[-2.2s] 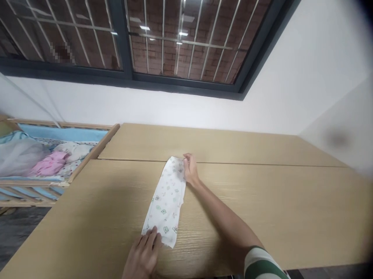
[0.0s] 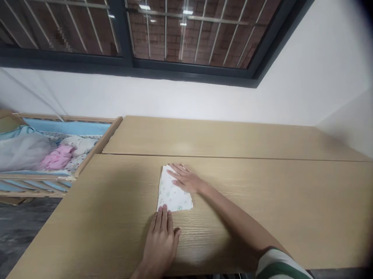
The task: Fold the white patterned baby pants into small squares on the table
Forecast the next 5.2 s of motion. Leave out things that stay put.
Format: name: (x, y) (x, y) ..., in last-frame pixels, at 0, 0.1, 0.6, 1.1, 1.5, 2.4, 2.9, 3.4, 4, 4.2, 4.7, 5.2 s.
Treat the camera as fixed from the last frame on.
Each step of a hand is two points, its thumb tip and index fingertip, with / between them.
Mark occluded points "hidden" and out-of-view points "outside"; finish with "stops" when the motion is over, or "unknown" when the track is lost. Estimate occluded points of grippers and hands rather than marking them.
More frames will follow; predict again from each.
white patterned baby pants: (174, 191) (173, 192) (172, 189) (172, 188) (174, 181) (172, 182) (173, 182) (176, 184) (169, 194) (168, 184) (170, 188) (170, 188)
left hand: (175, 227)/(171, 212) (175, 227)/(171, 211) (165, 216)/(169, 211) (159, 189)/(160, 192) (167, 175)/(163, 169) (164, 191)/(166, 184) (166, 191)/(168, 187) (162, 184)/(164, 183) (170, 209)/(164, 196) (177, 215)/(168, 202) (175, 214)/(169, 197) (174, 214)/(169, 196)
right hand: (172, 185)/(166, 173) (173, 178)/(168, 167) (180, 196)/(175, 186) (185, 188)/(182, 188) (181, 172)/(181, 168) (184, 192)/(178, 178) (186, 192)/(178, 180) (187, 181)/(183, 174) (163, 185)/(157, 175) (163, 204)/(152, 195) (171, 172)/(166, 164) (171, 173)/(168, 165)

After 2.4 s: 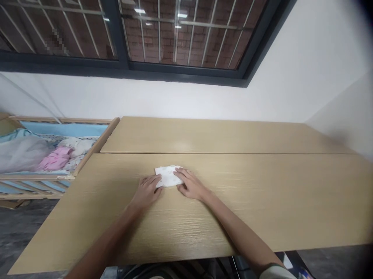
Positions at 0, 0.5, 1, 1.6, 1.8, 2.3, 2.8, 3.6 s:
white patterned baby pants: (168, 176) (169, 176) (171, 177) (165, 186) (164, 177) (166, 182) stops
left hand: (161, 185)/(163, 178) (162, 185)/(164, 181) (159, 178)/(161, 177) (166, 200)/(160, 188) (173, 206)/(165, 195) (171, 205)/(165, 190) stops
right hand: (179, 185)/(173, 173) (181, 185)/(174, 174) (182, 174)/(178, 168) (159, 179)/(153, 169) (159, 195)/(149, 188) (167, 167)/(163, 160) (167, 168)/(164, 161) (170, 173)/(169, 166)

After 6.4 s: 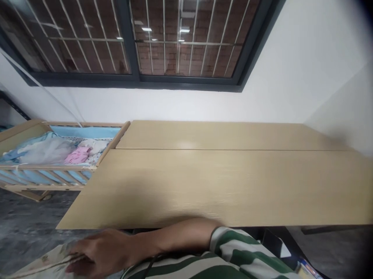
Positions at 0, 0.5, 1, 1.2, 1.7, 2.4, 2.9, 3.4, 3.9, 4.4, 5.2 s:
white patterned baby pants: (50, 263) (129, 195) (165, 181) (167, 178) (167, 180) (167, 178) stops
right hand: outside/(67, 264) (151, 173)/(152, 161) unknown

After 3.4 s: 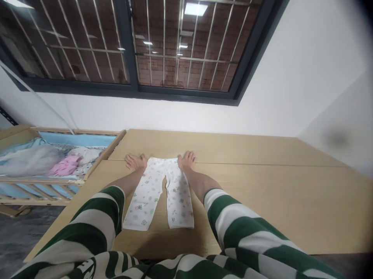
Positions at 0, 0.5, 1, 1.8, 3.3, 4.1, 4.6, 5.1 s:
white patterned baby pants: (161, 190) (161, 190) (161, 190) (161, 190) (161, 190) (161, 190) (163, 191) (154, 190)
right hand: (181, 155)/(189, 151) (181, 154)/(190, 153) (180, 155)/(189, 153) (180, 149)/(187, 147) (180, 145)/(185, 141) (181, 152)/(182, 152) (177, 160)/(182, 158) (157, 155)/(156, 152)

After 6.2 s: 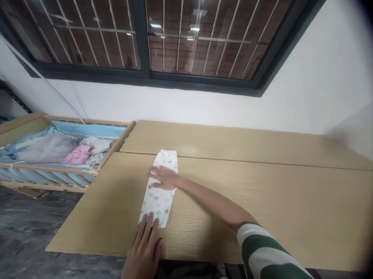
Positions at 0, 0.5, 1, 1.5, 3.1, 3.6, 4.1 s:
white patterned baby pants: (160, 191) (169, 192) (172, 213) (175, 192) (175, 190) (173, 183) (175, 179)
left hand: (158, 239)/(160, 219) (171, 240)/(175, 221) (159, 267)/(175, 263) (173, 172)/(174, 171) (172, 202)/(175, 201) unknown
right hand: (153, 185)/(148, 174) (171, 165)/(166, 156) (188, 267)/(174, 258) (187, 173)/(187, 170) (196, 203)/(190, 193) (192, 178)/(192, 176) (181, 187)/(177, 173)

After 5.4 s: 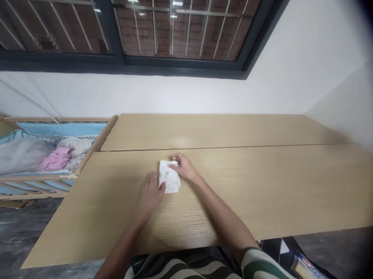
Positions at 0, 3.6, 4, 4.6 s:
white patterned baby pants: (170, 177) (54, 272) (139, 218) (169, 190)
right hand: (169, 164)/(172, 156) (112, 240)/(101, 238) (176, 167)/(171, 168) (185, 150)/(183, 149)

